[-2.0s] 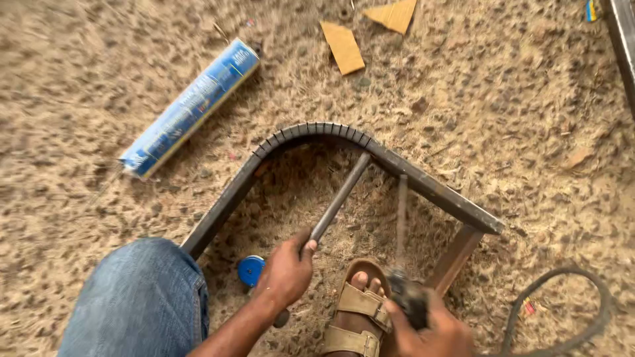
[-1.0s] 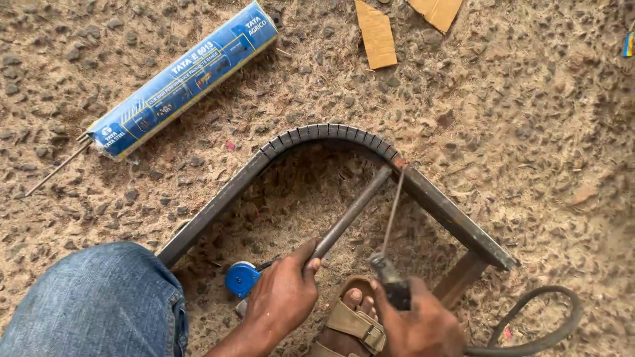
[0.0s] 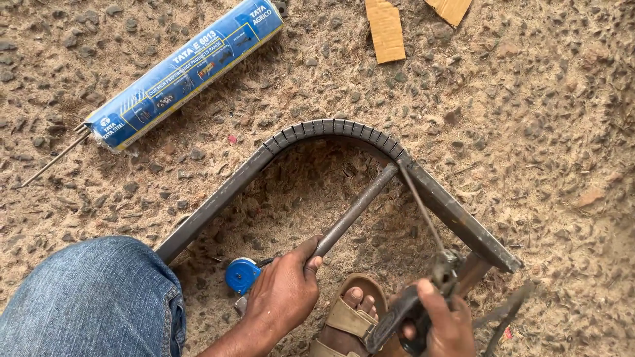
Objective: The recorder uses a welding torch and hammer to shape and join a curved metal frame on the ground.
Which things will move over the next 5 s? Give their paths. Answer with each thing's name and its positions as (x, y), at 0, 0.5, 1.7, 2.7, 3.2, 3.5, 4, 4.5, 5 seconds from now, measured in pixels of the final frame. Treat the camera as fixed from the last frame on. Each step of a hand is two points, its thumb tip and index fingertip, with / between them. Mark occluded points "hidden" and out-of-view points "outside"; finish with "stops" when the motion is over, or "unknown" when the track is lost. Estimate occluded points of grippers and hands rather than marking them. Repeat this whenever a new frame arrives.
black welding electrode holder: (432, 297) (409, 281) (392, 284) (395, 281) (396, 276) (394, 280) (394, 280) (401, 283) (422, 286)
right hand: (410, 286)/(408, 296) (387, 279)/(400, 299) (374, 288)/(395, 292) (372, 285)/(397, 291) (376, 279)/(398, 292) (377, 289)/(397, 298) (375, 287)/(397, 295) (376, 278)/(396, 275) (394, 276)/(411, 283)

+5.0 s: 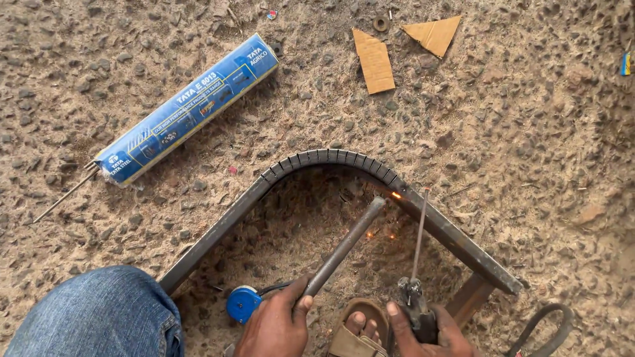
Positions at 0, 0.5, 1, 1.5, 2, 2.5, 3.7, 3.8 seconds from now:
long metal-handled hammer: (319, 280) (320, 272) (357, 318) (494, 271) (501, 260) (494, 225) (457, 174) (455, 160)
black welding electrode holder: (419, 311) (410, 310) (492, 179) stops
left hand: (310, 297)/(308, 275) (307, 293)/(305, 277) (317, 343)/(309, 326) (190, 155)/(204, 154) (162, 140)/(180, 137) (165, 151)/(185, 145) (181, 167)/(201, 157) (184, 158)/(201, 148)
right hand: (396, 301)/(413, 308) (390, 304)/(413, 312) (435, 258)/(453, 240) (433, 265)/(397, 248) (423, 232)/(401, 205) (414, 210)/(388, 192) (388, 179)/(360, 172) (382, 190)/(360, 182)

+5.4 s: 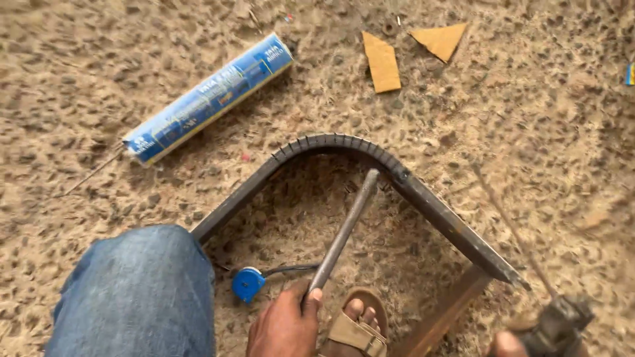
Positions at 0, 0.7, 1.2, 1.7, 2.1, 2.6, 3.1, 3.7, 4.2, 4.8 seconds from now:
long metal-handled hammer: (324, 270) (322, 275) (318, 276) stops
black welding electrode holder: hidden (403, 276) (392, 273) (384, 269) (378, 278) (374, 277) (369, 281) (372, 270) stops
left hand: (315, 290)/(308, 285) (314, 297)/(309, 288) (308, 299)/(303, 294) (308, 298)/(303, 292) (308, 300)/(303, 293) (306, 298)/(301, 291) (306, 299)/(301, 293) stops

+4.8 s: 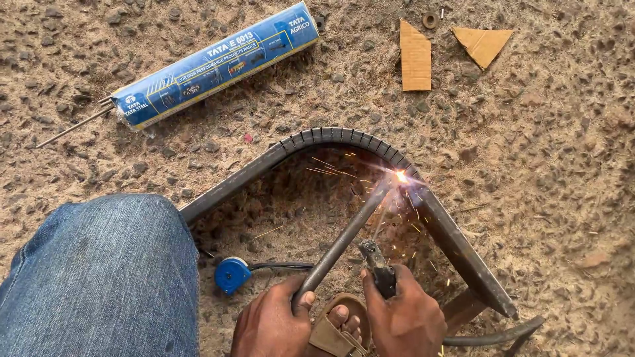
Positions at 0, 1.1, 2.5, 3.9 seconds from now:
long metal-handled hammer: (319, 273) (335, 278) (321, 272) (326, 278)
left hand: (307, 295)/(300, 289) (320, 300)/(308, 296) (311, 295)/(304, 289) (315, 302)/(306, 296)

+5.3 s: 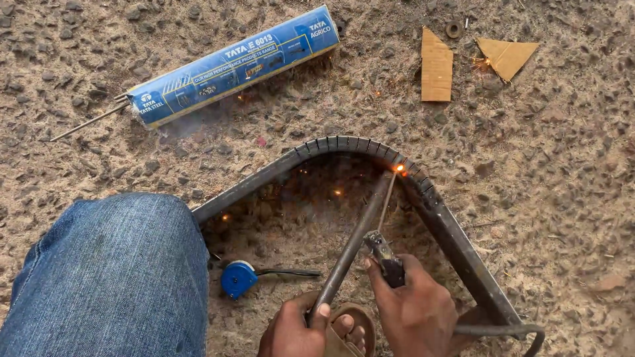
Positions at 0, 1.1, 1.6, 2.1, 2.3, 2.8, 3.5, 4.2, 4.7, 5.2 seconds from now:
black welding electrode holder: (387, 262) (489, 287) (540, 258) (484, 297) (478, 295) (440, 272) (401, 255) (397, 256) (395, 255) (390, 251)
left hand: (324, 306)/(319, 301) (324, 316)/(325, 312) (327, 304)/(324, 297) (326, 308)/(326, 307) (325, 311)/(325, 313) (325, 311)/(322, 305) (323, 310)/(322, 306) (323, 310)/(323, 308) (317, 309)/(322, 309) (316, 307)/(318, 306)
right hand: (374, 265)/(396, 267) (460, 279)/(477, 277) (513, 259)/(507, 253) (461, 300)/(470, 293) (455, 299)/(464, 290) (420, 281)/(436, 282) (381, 262)/(400, 261) (376, 260)/(400, 259) (381, 259)/(401, 252) (372, 260)/(394, 248)

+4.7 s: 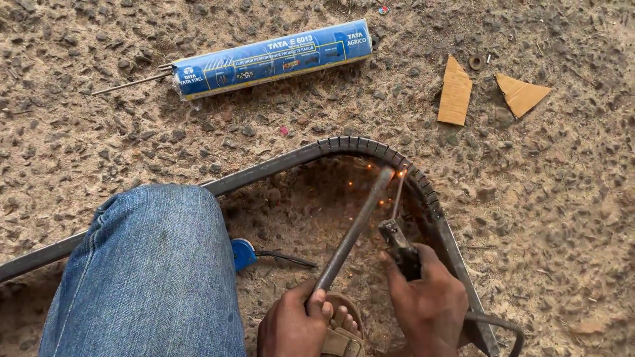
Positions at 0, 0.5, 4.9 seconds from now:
long metal-handled hammer: (330, 272) (331, 273) (448, 185)
left hand: (317, 291)/(320, 295) (316, 291)/(316, 292) outside/(356, 324)
right hand: (388, 254)/(408, 252) (379, 253)/(401, 247) (386, 196)/(372, 193)

